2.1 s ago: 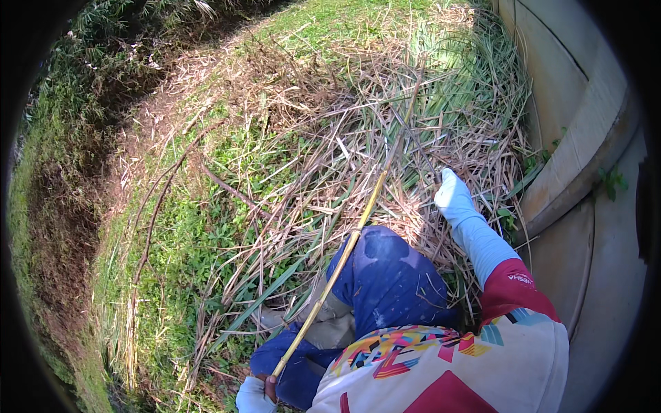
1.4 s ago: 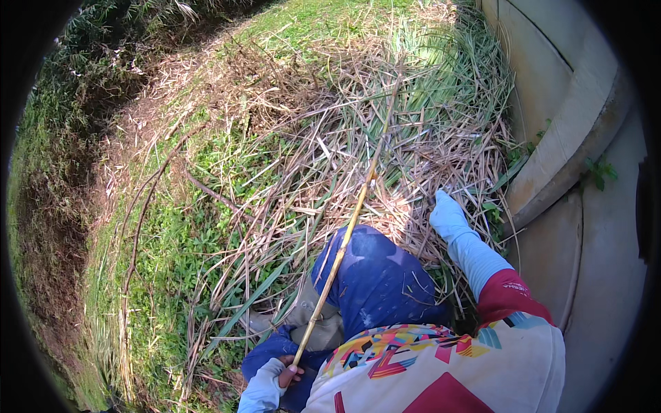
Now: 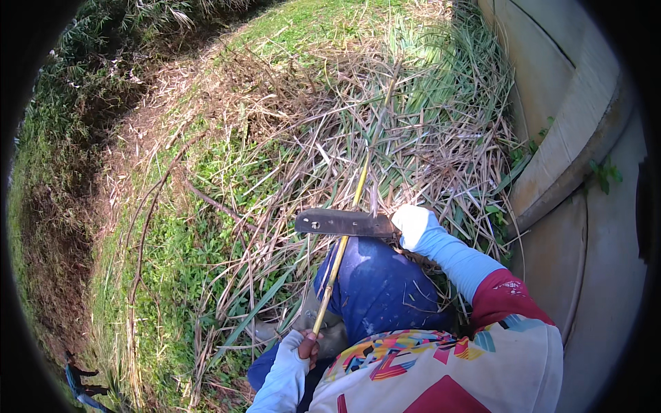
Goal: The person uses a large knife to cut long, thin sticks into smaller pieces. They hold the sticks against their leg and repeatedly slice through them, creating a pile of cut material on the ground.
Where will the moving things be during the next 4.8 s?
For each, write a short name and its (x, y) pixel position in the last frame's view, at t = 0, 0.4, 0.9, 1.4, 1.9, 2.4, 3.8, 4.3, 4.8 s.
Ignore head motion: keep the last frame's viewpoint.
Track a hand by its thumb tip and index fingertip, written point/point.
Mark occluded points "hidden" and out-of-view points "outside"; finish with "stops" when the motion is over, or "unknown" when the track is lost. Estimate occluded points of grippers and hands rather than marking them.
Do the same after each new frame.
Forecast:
large dark machete: (347, 223) (361, 198) (344, 224) (367, 180) (366, 186) (340, 239) (349, 208) (326, 222) (354, 220)
long yellow cane stalk: (354, 204) (354, 220) (351, 211) (357, 211) (346, 211) (354, 223) (355, 190) (332, 203) (372, 238)
left hand: (314, 333)/(320, 337) (314, 360)/(321, 364) (303, 358)/(309, 357) (300, 360)/(303, 357) (293, 358)/(291, 358) (290, 374)/(300, 380) (321, 291)/(314, 287) (286, 325)/(285, 322) (299, 353)/(299, 350)
right hand: (401, 230)/(399, 224) (406, 223)/(406, 213) (400, 228)/(394, 220) (417, 195)/(414, 189) (402, 225)/(405, 213) (397, 248)/(395, 242) (401, 228)/(402, 221) (388, 235)/(384, 226) (411, 237)/(410, 231)

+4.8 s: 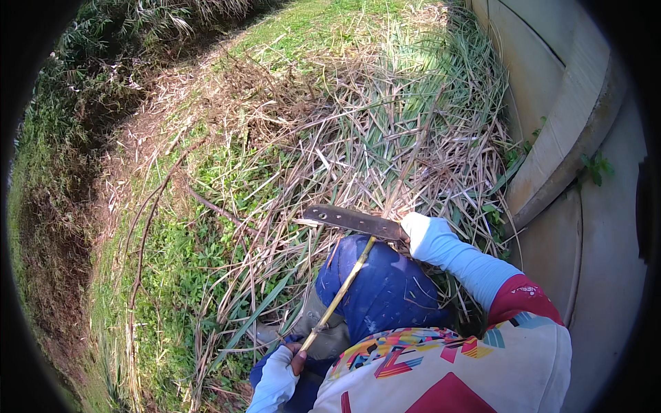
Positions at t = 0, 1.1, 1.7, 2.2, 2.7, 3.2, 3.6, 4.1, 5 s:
large dark machete: (355, 221) (371, 217) (378, 192) (362, 233) (372, 207) (369, 199) (366, 190) (346, 217) (371, 212)
long yellow cane stalk: (373, 239) (369, 233) (369, 224) (367, 219) (358, 226) (353, 210) (350, 205) (360, 205) (374, 226)
left hand: (301, 353)/(301, 351) (300, 350)/(297, 352) (297, 342)/(303, 356) (289, 359)/(298, 372) (273, 361)/(284, 371) (316, 298)/(309, 300) (306, 307)/(303, 305) (304, 343)/(303, 337) (302, 362)/(302, 363)
right hand: (411, 237)/(409, 231) (421, 238)/(418, 231) (421, 223)/(420, 217) (421, 235)/(418, 229) (419, 231)/(419, 226) (415, 222)/(413, 216) (415, 216)/(413, 206) (403, 234)/(402, 228) (424, 228)/(422, 221)

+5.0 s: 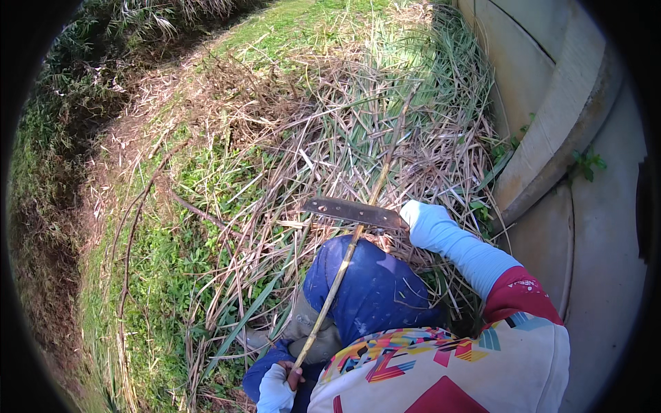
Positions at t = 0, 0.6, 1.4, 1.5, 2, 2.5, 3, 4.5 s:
large dark machete: (356, 213) (359, 210) (346, 203) (355, 192) (393, 155) (362, 195) (373, 173) (363, 181)
long yellow cane stalk: (360, 227) (354, 225) (366, 191) (359, 208) (365, 221) (359, 220) (342, 214) (348, 223)
left hand: (295, 368)/(294, 369) (275, 373)/(281, 373) (318, 305)/(320, 305) (314, 309)/(317, 310) (308, 348)/(302, 346) (306, 341)/(300, 341) (292, 330)/(299, 340) (294, 341)/(310, 357)
right hand: (412, 227)/(409, 220) (416, 224)/(413, 217) (401, 220)/(400, 211) (411, 213)/(411, 205) (431, 187)/(428, 180) (418, 204)/(414, 199) (421, 195)/(417, 189) (400, 215)/(403, 207)

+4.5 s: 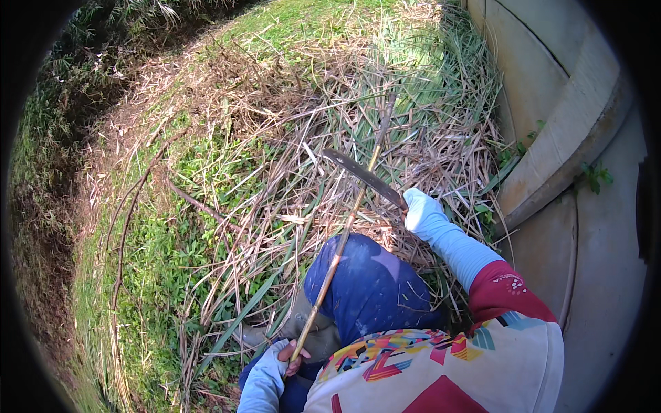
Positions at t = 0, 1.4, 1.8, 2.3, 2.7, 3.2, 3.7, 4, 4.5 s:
large dark machete: (368, 179) (389, 157) (376, 146) (386, 128) (369, 146) (377, 139) (367, 152) (383, 137) (368, 159)
long yellow cane stalk: (350, 221) (345, 213) (351, 217) (345, 227) (342, 231) (340, 230) (341, 231) (344, 227) (338, 230)
left hand: (291, 339)/(307, 356) (294, 346)/(292, 344) (296, 362)/(291, 359) (295, 370)/(290, 369) (287, 369)/(288, 367) (285, 364)/(280, 370) (278, 356)/(283, 360) (277, 355)/(284, 357) (278, 362)/(286, 362)
right hand: (404, 215)/(408, 207) (423, 187)/(421, 180) (426, 166)/(421, 158) (416, 159)/(414, 153) (411, 169)/(407, 163) (413, 168)/(410, 164) (414, 174)/(409, 168) (422, 166)/(419, 161) (418, 173)/(413, 167)

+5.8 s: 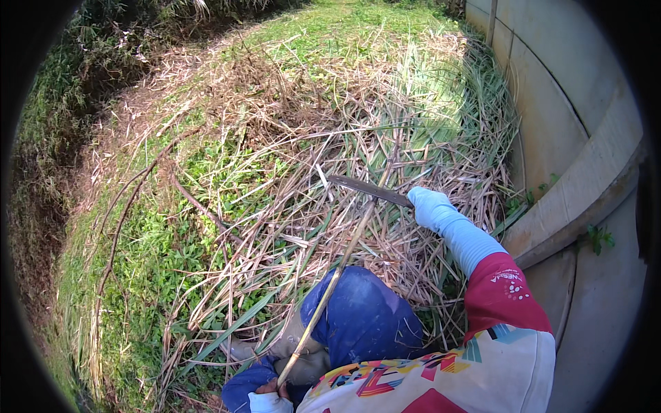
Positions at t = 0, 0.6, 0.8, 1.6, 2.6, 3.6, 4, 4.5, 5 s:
large dark machete: (374, 191) (371, 207) (366, 208) (363, 199) (391, 168) (399, 205) (400, 201) (403, 192) (395, 195)
long yellow cane stalk: (345, 258) (347, 254) (344, 257) (336, 270) (361, 256) (388, 240) (375, 240) (368, 242) (369, 234)
left hand: (281, 384)/(277, 383) (283, 381)/(278, 380) (275, 390)/(273, 389) (290, 380)/(276, 368) (367, 277)/(351, 276) (392, 243)/(379, 248) (379, 245)/(368, 247) (372, 242)/(362, 247) (371, 235)/(362, 237)
right hand: (420, 211)/(415, 203) (418, 230)/(414, 224) (411, 238)/(407, 231) (397, 233)/(402, 226) (424, 206)/(430, 195) (433, 227)/(435, 216) (439, 221)/(438, 214) (429, 236)/(430, 226) (428, 235)/(436, 224)

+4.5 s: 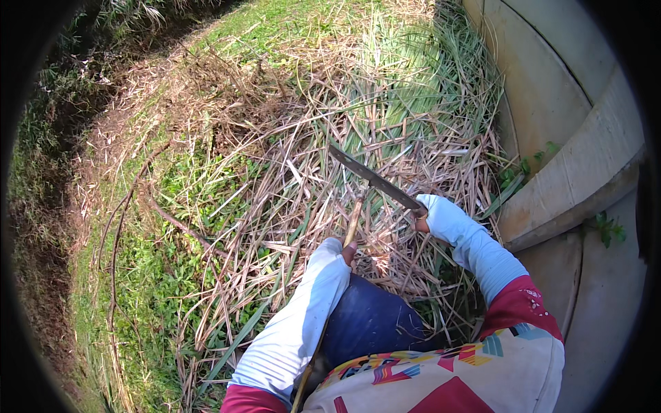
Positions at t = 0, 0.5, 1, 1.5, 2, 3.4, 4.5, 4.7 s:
large dark machete: (378, 182) (368, 188) (345, 224) (375, 179) (355, 191) (355, 194) (323, 222) (340, 219)
long yellow cane stalk: (347, 244) (346, 235) (337, 240) (337, 280) (334, 240) (334, 262) (329, 266) (323, 266)
left hand: (350, 244)/(342, 249) (348, 237)/(339, 238) (336, 236)/(329, 242) (344, 229)/(363, 239) (339, 242)/(330, 247) (338, 269)/(330, 268) (333, 271)/(322, 280) (330, 271)/(318, 280)
right hand: (413, 226)/(413, 214) (411, 227)/(418, 213) (397, 258)/(405, 247) (403, 237)/(412, 221) (401, 224)/(409, 209) (397, 226)/(398, 215) (379, 248)/(383, 234) (392, 237)/(393, 224)

